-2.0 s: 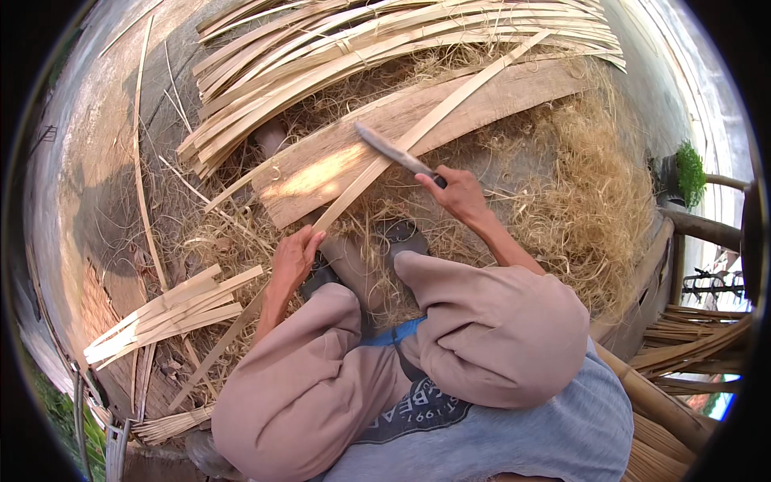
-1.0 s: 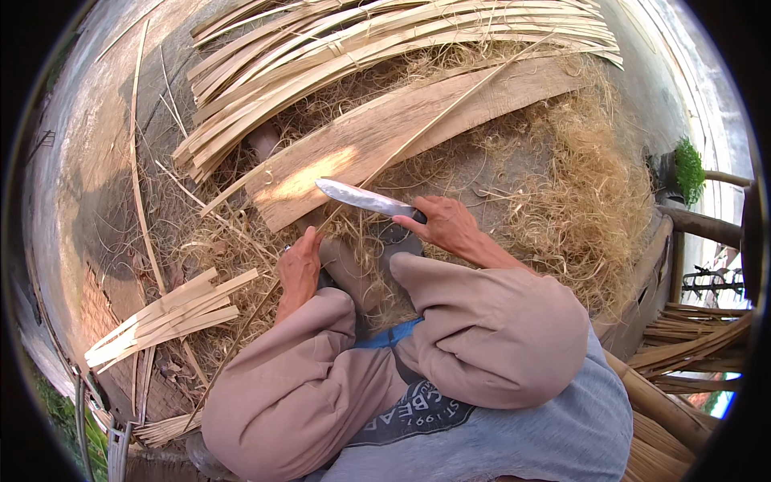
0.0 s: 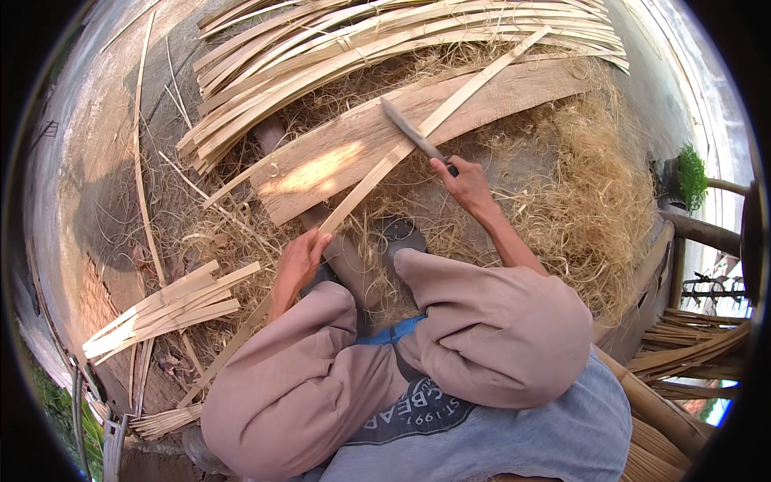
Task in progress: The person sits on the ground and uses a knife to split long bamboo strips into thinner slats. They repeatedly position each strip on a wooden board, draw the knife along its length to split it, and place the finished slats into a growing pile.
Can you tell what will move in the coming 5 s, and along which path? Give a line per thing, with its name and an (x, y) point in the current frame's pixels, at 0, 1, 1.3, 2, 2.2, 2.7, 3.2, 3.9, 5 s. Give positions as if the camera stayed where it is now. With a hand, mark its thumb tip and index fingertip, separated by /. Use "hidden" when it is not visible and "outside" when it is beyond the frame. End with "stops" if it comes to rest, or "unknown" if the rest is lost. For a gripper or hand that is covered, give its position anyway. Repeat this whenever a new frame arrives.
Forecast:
knife with black handle: (422, 142) (454, 178) (449, 183) (398, 222) (450, 177) (492, 129) (413, 157) (516, 118) (519, 118)
long flat bamboo strip: (360, 192) (360, 187) (357, 188) (358, 190) (361, 189) (360, 191) (364, 177) (355, 185) (338, 199)
left hand: (327, 235)/(318, 242) (322, 236)/(311, 248) (322, 235)/(310, 247) (324, 234)/(313, 246) (323, 231)/(314, 238) (326, 233)/(317, 209) (325, 220)/(320, 205) (265, 274)/(262, 258) (267, 279)/(262, 297)
right hand: (438, 157)/(456, 174) (452, 184)/(450, 205) (445, 190)/(444, 215) (420, 220)/(426, 237) (445, 184)/(439, 197) (483, 144)/(498, 146) (430, 192)/(445, 192) (501, 131)/(511, 144) (507, 127)/(516, 148)

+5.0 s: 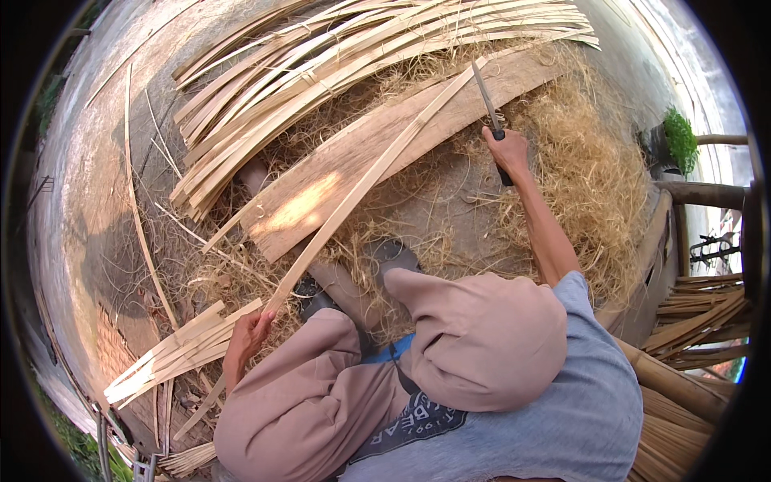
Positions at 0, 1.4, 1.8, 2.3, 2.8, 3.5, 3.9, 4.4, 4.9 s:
knife with black handle: (493, 119) (424, 163) (494, 132) (400, 176) (401, 188) (483, 118) (447, 143) (373, 229) (464, 109)
long flat bamboo strip: (329, 228) (335, 234) (331, 239) (335, 234) (329, 238) (323, 243) (324, 248) stops
left hand: (271, 312)/(269, 329) (293, 280)/(285, 305) (280, 295)/(273, 319) (329, 252)/(322, 232) (322, 251)/(319, 241) (317, 247)/(321, 251) (325, 259)/(318, 264) (325, 253)/(317, 262) (325, 260)/(315, 267)
right hand: (482, 130)/(495, 150) (449, 171)/(469, 188) (482, 139)/(494, 164) (412, 203)/(430, 208) (433, 192)/(456, 198) (483, 128)/(493, 151) (445, 150)/(455, 174) (406, 224)/(431, 220) (470, 126)/(485, 145)

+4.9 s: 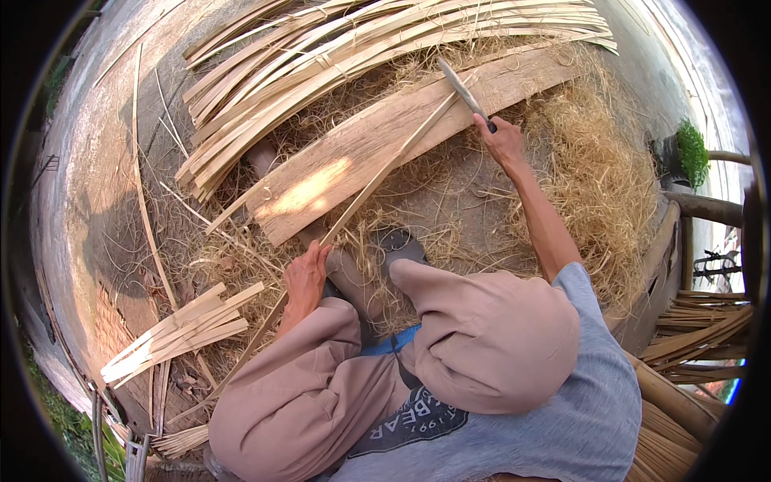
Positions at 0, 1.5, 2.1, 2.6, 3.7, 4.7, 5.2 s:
knife with black handle: (471, 102) (400, 155) (416, 154) (452, 142) (475, 135) (508, 116) (472, 146)
long flat bamboo strip: (326, 241) (321, 241) (335, 233) (339, 227) (337, 227) (283, 195) (229, 299)
left hand: (326, 250)/(316, 257) (325, 247)/(314, 257) (340, 238)/(331, 228) (339, 234)/(331, 220) (342, 231)/(336, 227) (312, 189)/(285, 208) (253, 303)/(264, 296)
right hand: (477, 119)/(491, 140) (411, 180)/(430, 194) (419, 171)/(438, 188) (449, 153)/(462, 173) (472, 146)/(483, 169) (450, 92)/(462, 66) (312, 246)/(322, 233)

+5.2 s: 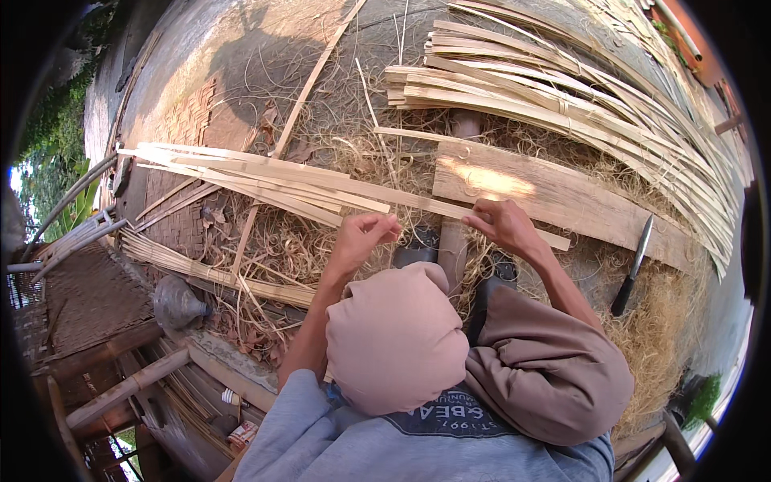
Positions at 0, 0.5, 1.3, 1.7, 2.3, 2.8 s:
long flat bamboo strip: (361, 189) (335, 183) (324, 181) (327, 184) (313, 189) (394, 200)
left hand: (390, 213)/(397, 216) (391, 188)/(395, 182) (370, 185)/(374, 180) (364, 190)/(369, 184) (393, 197)/(402, 193) (273, 173)/(276, 173)
right hand: (470, 220)/(480, 218) (462, 221)/(488, 221) (449, 213)/(462, 207) (509, 184)/(507, 195) (479, 211)/(484, 188) (580, 262)/(600, 268)

